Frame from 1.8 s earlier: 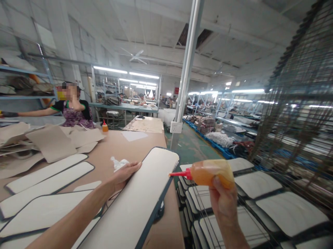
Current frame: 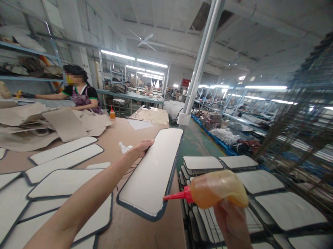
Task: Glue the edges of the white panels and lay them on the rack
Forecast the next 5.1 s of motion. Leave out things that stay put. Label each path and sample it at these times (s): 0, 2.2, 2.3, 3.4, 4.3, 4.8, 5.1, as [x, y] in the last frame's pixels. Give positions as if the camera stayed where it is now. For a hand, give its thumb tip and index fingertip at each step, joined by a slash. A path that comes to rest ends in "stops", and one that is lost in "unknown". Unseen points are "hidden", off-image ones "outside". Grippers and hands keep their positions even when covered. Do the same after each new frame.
glue bottle with red nozzle: [216, 190] [189, 186] [194, 184] [230, 195] [242, 178] [244, 186] [248, 187]
white panel with dark edging: [153, 172] hidden [176, 162] [156, 171] [147, 175] [143, 174] [141, 173]
right hand: [220, 194]/[228, 174] [199, 189]/[192, 182] [205, 186]/[197, 179] [242, 197]/[233, 186] [251, 181]/[254, 164] [253, 190]/[253, 168] [255, 192]/[261, 173]

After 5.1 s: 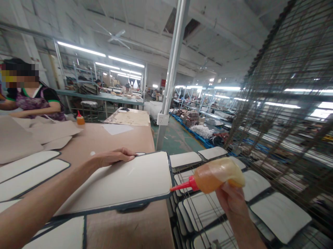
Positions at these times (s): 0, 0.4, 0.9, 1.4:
glue bottle with red nozzle: [216, 176] [219, 176] [216, 173] [208, 175]
white panel with dark edging: [117, 184] [125, 192] [136, 188] [140, 188]
left hand: [136, 159]/[137, 164] [138, 161]/[142, 162] [142, 161]/[147, 162] [144, 159]/[148, 161]
right hand: [221, 179]/[225, 161] [223, 178]/[230, 169] [219, 175]/[226, 168] [211, 176]/[216, 168]

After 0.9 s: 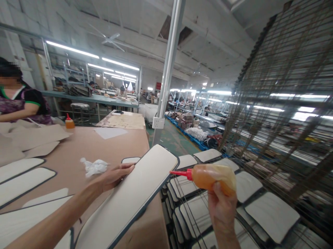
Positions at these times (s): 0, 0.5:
glue bottle with red nozzle: [212, 178] [205, 180]
right hand: [216, 180]/[222, 172] [208, 181]/[213, 172]

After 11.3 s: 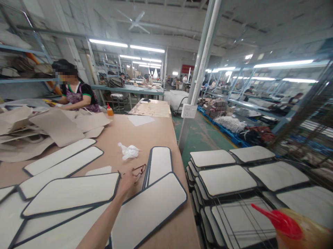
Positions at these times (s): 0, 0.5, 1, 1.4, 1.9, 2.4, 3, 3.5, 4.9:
white panel with dark edging: [148, 211] [148, 211] [142, 208] [138, 208] [197, 229] outside outside [203, 248] [185, 232]
red-framed eyeglasses: [135, 172] [139, 162] [139, 170] stops
left hand: [135, 176]/[135, 168] [145, 166]/[142, 159] [164, 199]/[164, 184] [164, 193]/[164, 182] [250, 233]/[244, 236] outside outside [284, 245]/[257, 235] [248, 217]/[221, 208]

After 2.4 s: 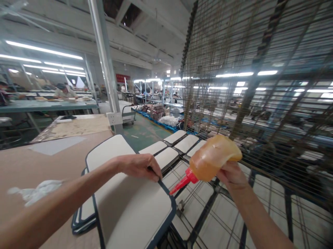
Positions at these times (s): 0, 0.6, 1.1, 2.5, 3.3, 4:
glue bottle with red nozzle: [213, 158] [214, 163] [206, 163] [197, 177] [199, 173] [194, 164]
white panel with dark edging: [127, 197] [122, 199] [111, 203] [100, 206] [110, 210] [117, 210]
left hand: [160, 182]/[162, 187] [155, 177]/[158, 182] [147, 169]/[140, 174] [135, 167]/[126, 173] [130, 166]/[125, 168] [128, 167]/[125, 172]
right hand: [219, 161]/[214, 143] [219, 166]/[218, 150] [210, 166]/[214, 152] [199, 181]/[201, 160] [200, 176]/[207, 164] [195, 166]/[202, 157]

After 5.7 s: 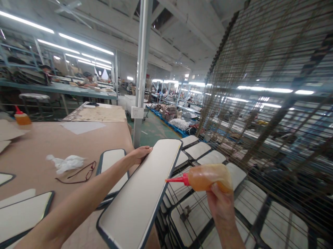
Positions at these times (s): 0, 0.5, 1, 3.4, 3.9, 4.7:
glue bottle with red nozzle: [208, 178] [209, 183] [209, 188] [226, 183] [187, 181] [185, 181]
white panel with dark edging: [145, 190] [146, 186] [145, 181] hidden hidden [160, 167]
right hand: [212, 181]/[216, 169] [212, 186]/[217, 171] [212, 192]/[217, 174] [233, 186]/[229, 179] [196, 183]/[188, 178] [194, 181]/[187, 175]

